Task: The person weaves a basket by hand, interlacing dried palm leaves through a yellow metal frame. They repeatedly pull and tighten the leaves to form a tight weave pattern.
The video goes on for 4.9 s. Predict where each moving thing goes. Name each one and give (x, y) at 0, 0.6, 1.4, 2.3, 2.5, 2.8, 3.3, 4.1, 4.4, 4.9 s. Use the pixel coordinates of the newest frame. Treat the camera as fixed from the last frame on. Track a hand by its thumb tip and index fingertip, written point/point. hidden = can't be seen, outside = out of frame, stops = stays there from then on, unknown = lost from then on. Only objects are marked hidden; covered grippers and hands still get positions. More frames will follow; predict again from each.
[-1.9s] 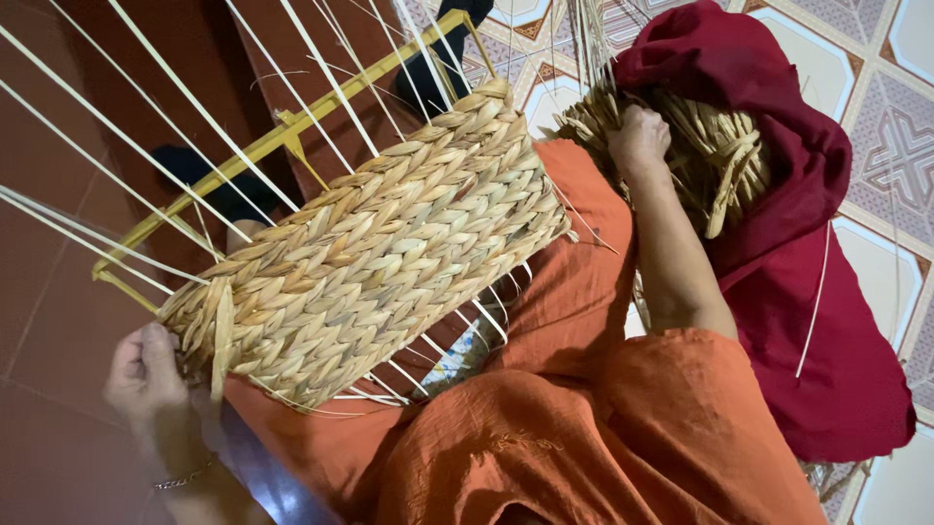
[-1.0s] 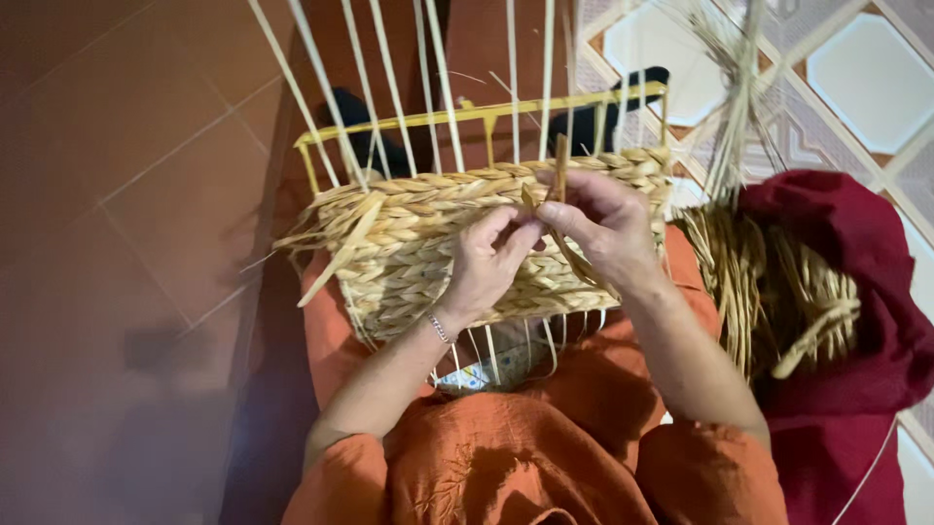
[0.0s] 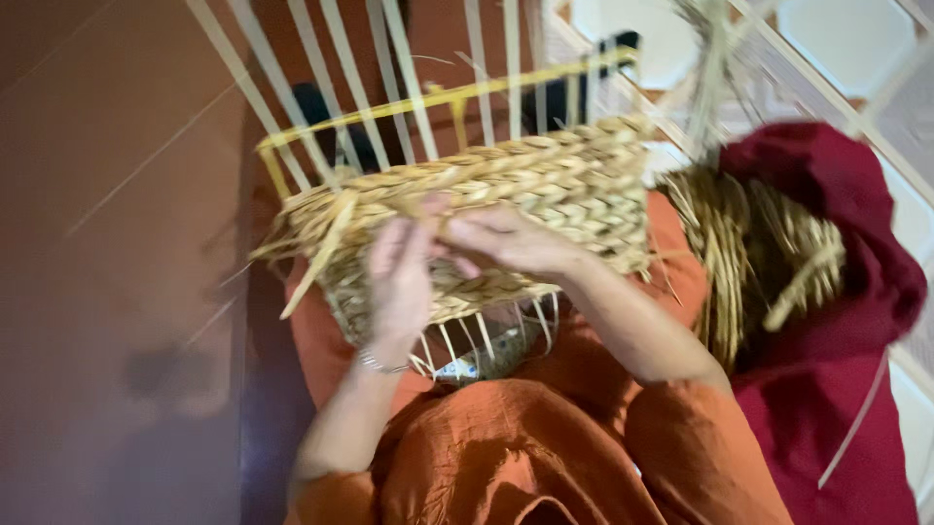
woven basket on yellow metal frame: (470, 211) (470, 211) (486, 227) (490, 219) (489, 218) (462, 224) (486, 217) (477, 227) (481, 226) (456, 230)
long dried leaf strand: (430, 222) (244, 329) (251, 230) (262, 234) (263, 237) (279, 215) (258, 210) (302, 251) (255, 236) (230, 246)
left hand: (416, 224)/(436, 215) (281, 206)/(293, 208) (289, 195)/(282, 197) (353, 257)/(319, 228) (323, 234)/(314, 231) (244, 194)/(227, 189) (310, 173)/(306, 163) (291, 203)/(266, 186) (241, 240)/(226, 233) (287, 277)/(270, 266)
right hand: (450, 234)/(453, 261) (444, 312)/(437, 302) (365, 181)/(362, 174) (362, 163)/(353, 132) (344, 178)/(325, 174) (337, 192)/(334, 189) (351, 182)/(362, 186) (325, 190)/(330, 193) (318, 170)/(321, 166) (298, 190)/(283, 188)

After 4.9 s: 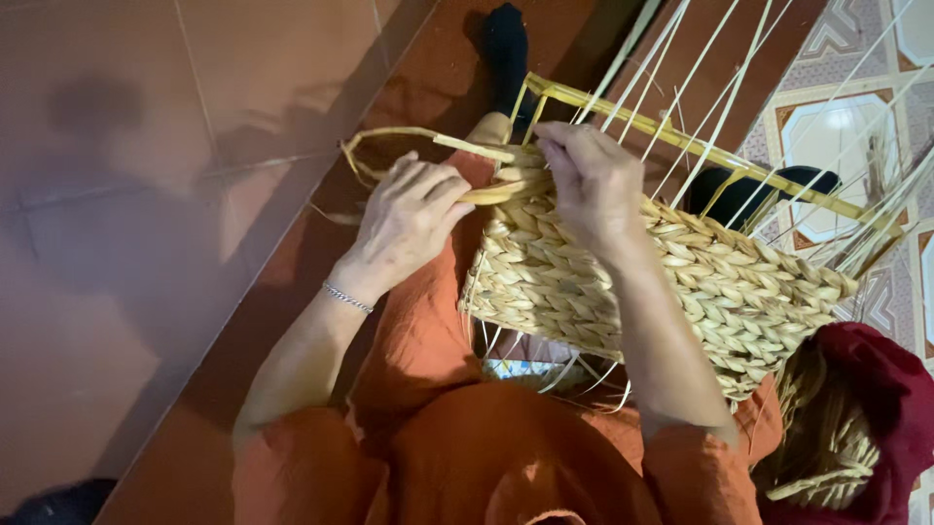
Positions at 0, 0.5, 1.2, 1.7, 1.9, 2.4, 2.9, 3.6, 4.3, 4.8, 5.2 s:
woven basket on yellow metal frame: (661, 274) (661, 271) (663, 271) (654, 274) (654, 274) (646, 256) (636, 261) (548, 234) (584, 248) (588, 241) (588, 241)
long dried leaf strand: (445, 143) (437, 93) (529, 58) (492, 57) (477, 72) (458, 85) (515, 96) (486, 120) (522, 160) (466, 146) (415, 120)
thin white reed stick: hidden hidden hidden hidden hidden hidden hidden hidden hidden (897, 275) (930, 273)
left hand: (471, 205)/(467, 186) (497, 166)/(506, 143) (514, 137)/(509, 130) (520, 136)/(541, 123) (519, 138)/(539, 119) (495, 117)/(507, 113) (446, 103)/(455, 95) (370, 90)/(387, 110) (412, 96)/(411, 108) (364, 121)/(351, 129) (247, 90)/(272, 93)
right hand: (543, 139)/(535, 129) (536, 155)/(536, 156) (557, 137)/(571, 118) (524, 149)/(538, 146) (500, 157)/(527, 161) (658, 202)/(652, 199) (860, 305)/(851, 301) (820, 296)/(795, 290) (774, 259)/(778, 264) (867, 270)/(872, 258) (923, 288)/(930, 277)

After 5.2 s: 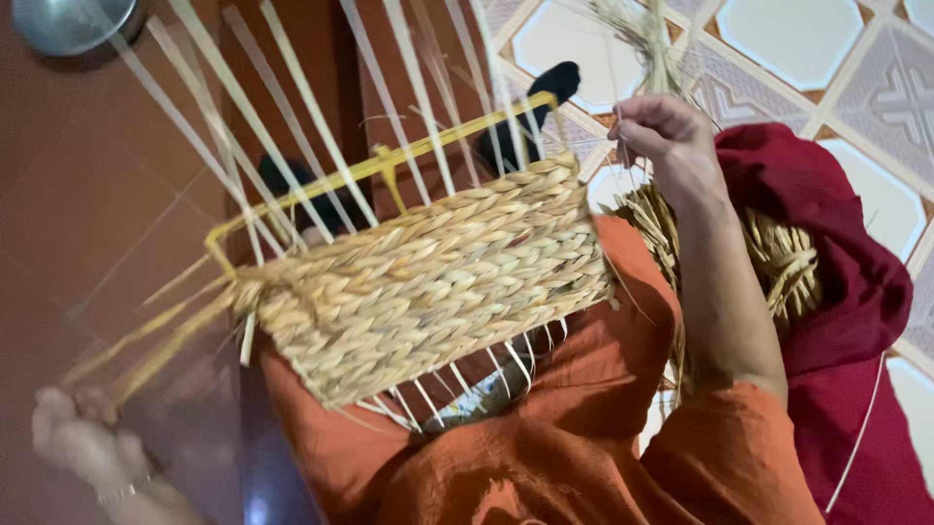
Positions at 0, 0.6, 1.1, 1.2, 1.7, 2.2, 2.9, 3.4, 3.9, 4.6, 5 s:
woven basket on yellow metal frame: (423, 270) (435, 262) (353, 315) (353, 315) (346, 317) (357, 315) (332, 338) (348, 326) (378, 298) (363, 296) (359, 294)
long dried leaf strand: (153, 335) (117, 350) (35, 460) (35, 460) (35, 460) (83, 416) (58, 437) (63, 437) (155, 334) (94, 262) (45, 304)
thin white reed stick: (617, 109) (301, 151) (166, 337) (154, 381) (153, 401) (155, 392) (180, 360) (268, 330) (255, 335) (245, 312) (256, 282)
left hand: (39, 408)/(62, 393) (39, 462)/(62, 457) (159, 419)/(180, 406) (184, 413)/(198, 389) (184, 417)/(203, 396) (196, 420)/(202, 389) (237, 348)/(229, 335) (268, 322)/(266, 316) (255, 327)/(251, 323) (205, 296)/(203, 294) (228, 267)/(229, 267)
right hand: (625, 123)/(620, 112) (403, 283)/(390, 274) (313, 387)/(299, 383) (300, 404)/(283, 403) (233, 347)/(181, 342) (217, 329)/(197, 320) (125, 372)/(18, 358) (44, 390)/(49, 365) (197, 297)/(194, 290) (152, 271)/(155, 257) (95, 316)/(54, 297)

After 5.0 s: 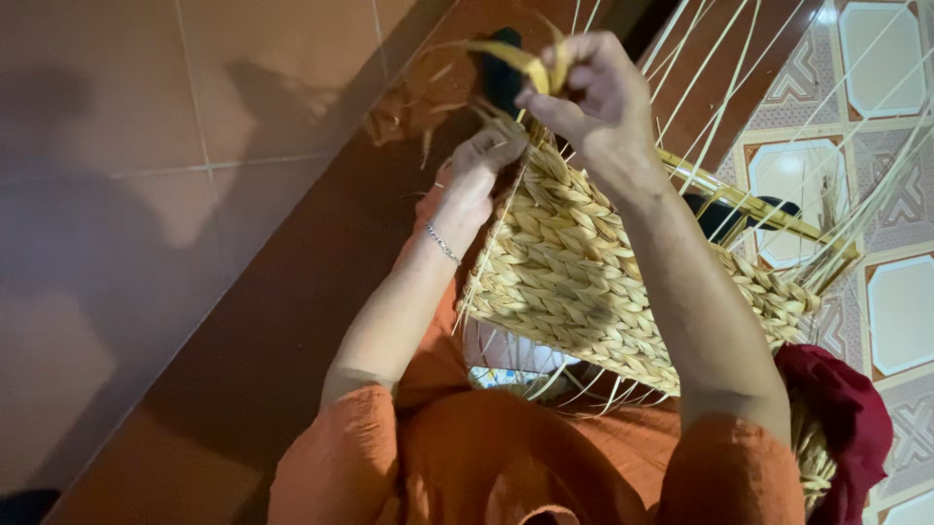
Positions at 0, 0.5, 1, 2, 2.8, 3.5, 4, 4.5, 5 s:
woven basket on yellow metal frame: (635, 262) (638, 263) (630, 262) (630, 263) (635, 272) (644, 282) stops
long dried leaf strand: (511, 55) (435, 138) (461, 129) (449, 133) (464, 156) (468, 168) (490, 103) (499, 148) (520, 130)
thin white reed stick: (522, 168) (536, 165) (531, 152) (538, 148) (549, 145) (563, 129) (560, 123) (556, 112) (570, 116)
left hand: (523, 139)/(519, 138) (534, 153)/(535, 142) (538, 127)/(554, 126) (521, 132)/(532, 137) (563, 161)/(548, 164) (544, 175)/(561, 176) (567, 143)/(559, 121) (560, 166)/(564, 155) (568, 172)/(565, 160)
right hand: (537, 103)/(548, 67) (549, 79)/(533, 68) (573, 160)/(570, 136) (608, 143)/(606, 155) (637, 258)/(619, 225) (652, 213)/(638, 209) (581, 172)/(585, 160) (590, 153)/(603, 126) (588, 153)/(593, 134)

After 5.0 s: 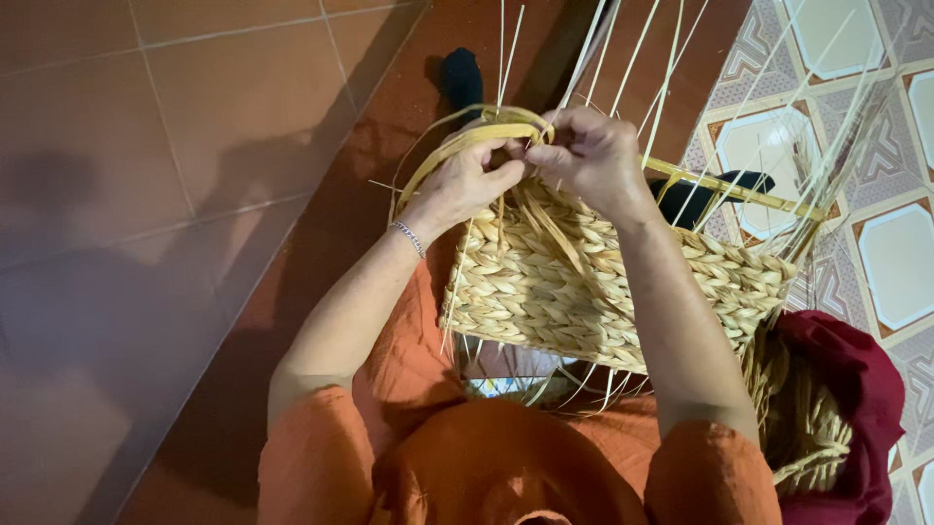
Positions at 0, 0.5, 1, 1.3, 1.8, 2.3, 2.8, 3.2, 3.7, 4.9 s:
woven basket on yellow metal frame: (616, 265) (621, 266) (620, 270) (615, 267) (624, 273) (627, 268) (632, 276) (633, 268) (625, 272) (617, 271)
long dried leaf strand: (467, 137) (597, 100) (677, 188) (677, 201) (685, 213) (684, 238) (692, 234) (700, 229) (661, 233) (613, 202)
left hand: (521, 170)/(518, 158) (515, 169)/(513, 164) (520, 162)/(514, 158) (524, 162)/(520, 157) (516, 165)/(516, 158) (532, 138)/(529, 123) (541, 146)/(541, 152) (538, 174)/(562, 157) (559, 192)/(555, 173) (531, 134)/(557, 101)
right hand: (533, 149)/(535, 130) (639, 138)/(642, 128) (848, 218)/(842, 197) outside/(926, 293) (560, 179)/(575, 164) (553, 176)/(565, 174) (548, 220)/(560, 190) (613, 165)/(592, 150) (593, 182)/(590, 183) (703, 257)/(696, 249)

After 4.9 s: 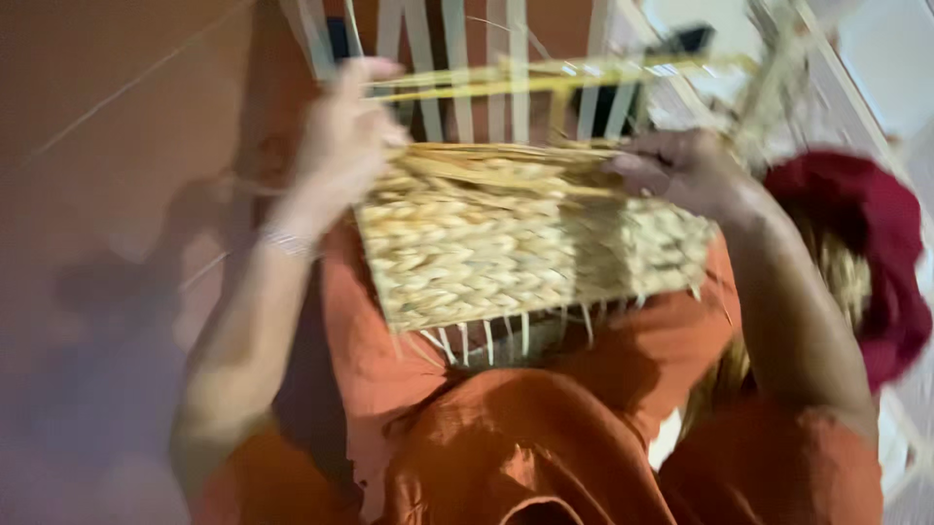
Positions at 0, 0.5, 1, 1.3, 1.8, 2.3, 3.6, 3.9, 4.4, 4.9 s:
woven basket on yellow metal frame: (537, 222) (505, 217) (526, 220) (542, 218) (541, 219) (542, 216) (543, 214) (541, 214) (537, 219) (538, 225)
long dried leaf strand: (504, 155) (497, 185) (509, 181) (483, 156) (587, 185) (603, 187) (607, 154) (612, 174) (572, 181) (509, 167)
long dried leaf strand: hidden (752, 296) (750, 283) (716, 195) (587, 213) (595, 213) (580, 225) (523, 203) (565, 220) (524, 176)
left hand: (385, 124)/(396, 79) (352, 148)/(351, 144) (374, 155)/(369, 146) (385, 152)/(381, 144) (393, 184)/(381, 185) (395, 136)/(380, 82) (423, 162)/(426, 163) (425, 135)/(419, 127) (427, 144)/(433, 145) (431, 177)/(457, 141)
right hand: (621, 169)/(615, 163) (770, 225)/(766, 222) (769, 206)/(777, 208) (728, 155)/(721, 158) (434, 157)/(455, 158) (461, 184)/(480, 169) (477, 147)/(492, 142) (518, 182)/(523, 172) (658, 183)/(689, 159) (536, 164)/(520, 160)

